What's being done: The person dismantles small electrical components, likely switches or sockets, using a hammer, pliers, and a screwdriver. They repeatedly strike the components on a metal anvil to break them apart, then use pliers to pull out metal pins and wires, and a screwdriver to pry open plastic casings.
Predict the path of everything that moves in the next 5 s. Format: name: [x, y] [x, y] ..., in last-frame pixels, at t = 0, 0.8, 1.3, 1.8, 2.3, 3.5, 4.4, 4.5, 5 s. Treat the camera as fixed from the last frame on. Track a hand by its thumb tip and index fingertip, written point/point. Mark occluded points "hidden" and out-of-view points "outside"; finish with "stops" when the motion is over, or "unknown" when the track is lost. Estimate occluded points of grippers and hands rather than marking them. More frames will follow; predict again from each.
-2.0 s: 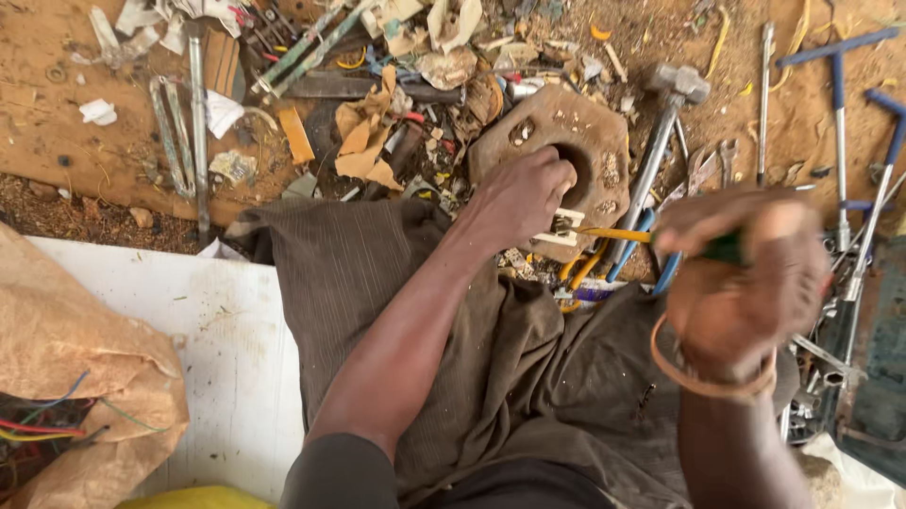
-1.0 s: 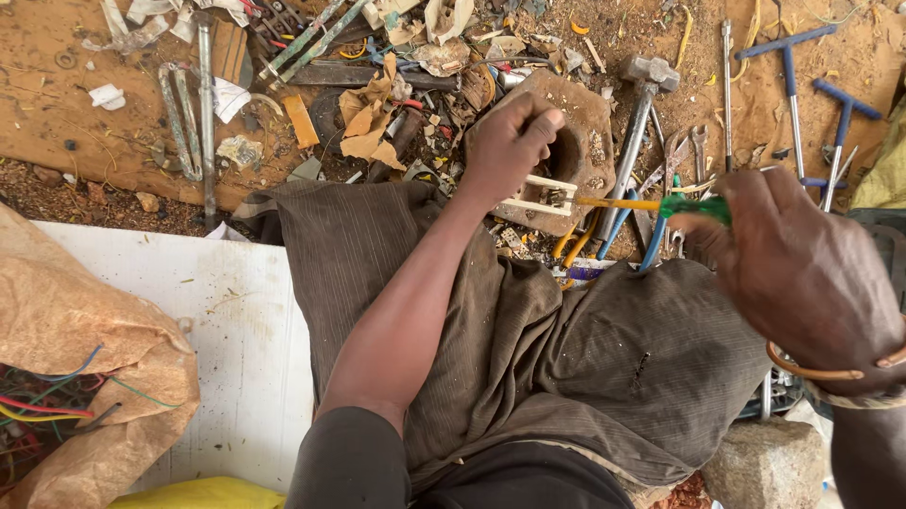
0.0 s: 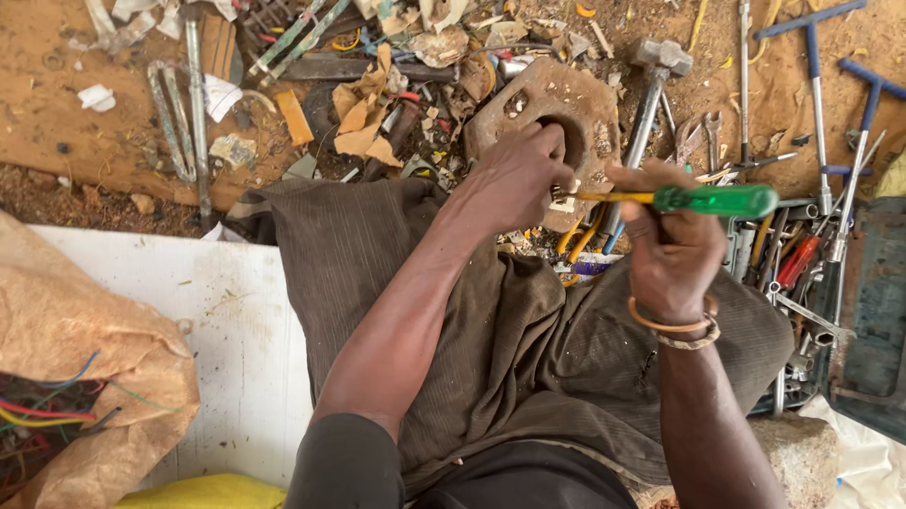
green-handled screwdriver with yellow shaft: [662, 199] [664, 197] [668, 200] [679, 214] [765, 251] [742, 208] [631, 180] stops
left hand: [537, 187]/[567, 187] [556, 189]/[548, 187] [554, 193]/[547, 190] [551, 187]/[544, 186] [552, 161]/[551, 161] [477, 204]/[475, 160] [518, 205]/[547, 168] stops
right hand: [618, 203]/[647, 173] [617, 199]/[637, 183] [620, 195]/[644, 176] [637, 211]/[648, 199] [705, 247]/[732, 236] [722, 225]/[725, 223] [603, 172]/[706, 160] [601, 175]/[704, 164] [612, 179]/[704, 164]

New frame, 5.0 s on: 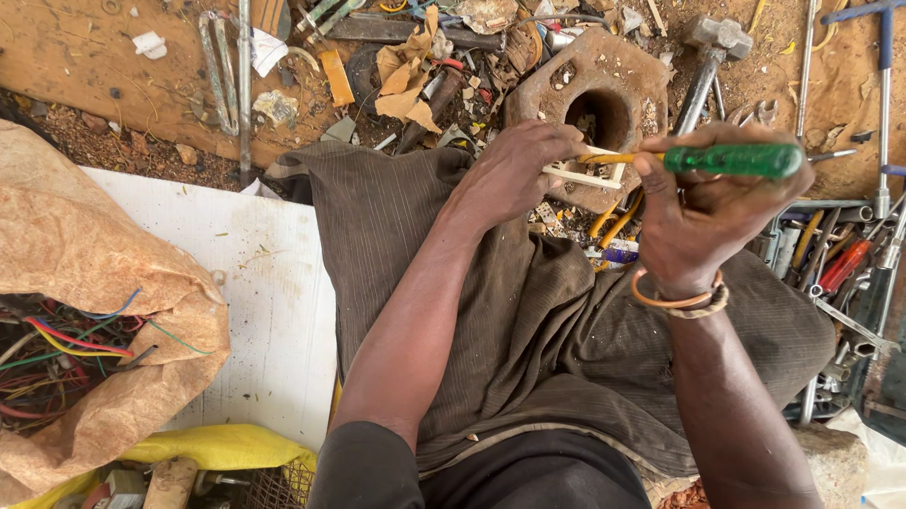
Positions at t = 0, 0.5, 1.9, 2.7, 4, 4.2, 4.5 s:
green-handled screwdriver with yellow shaft: [677, 160] [656, 161] [687, 159] [670, 183] [697, 169] [702, 165] [691, 183]
right hand: [661, 153]/[767, 137] [804, 154]/[744, 175] [702, 176]/[724, 165] [698, 218]/[681, 186] [731, 190]/[743, 173] [701, 173]/[712, 157] [709, 203]/[725, 202]

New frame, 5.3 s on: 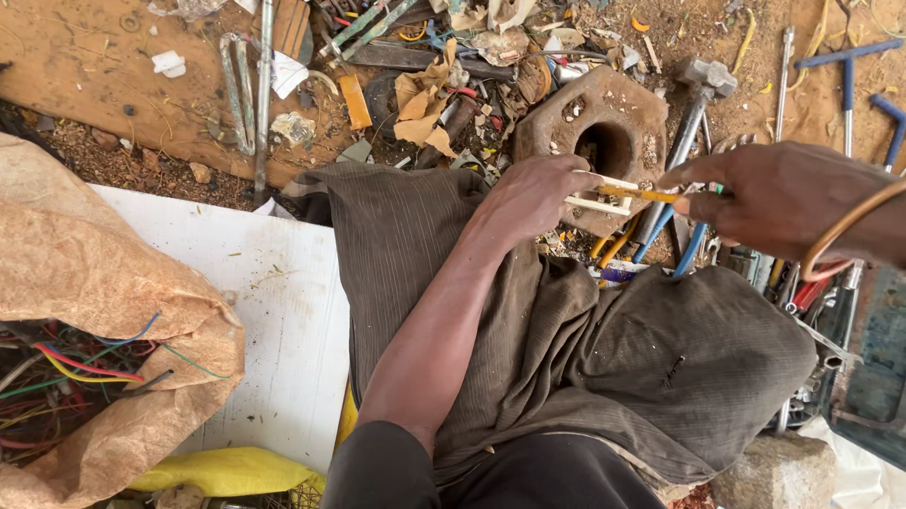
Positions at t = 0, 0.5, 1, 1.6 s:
green-handled screwdriver with yellow shaft: [677, 199] [661, 216] [669, 193] [674, 192]
right hand: [690, 216]/[692, 203] [710, 253]/[692, 227] [712, 222]/[680, 185] [750, 229]/[706, 179]

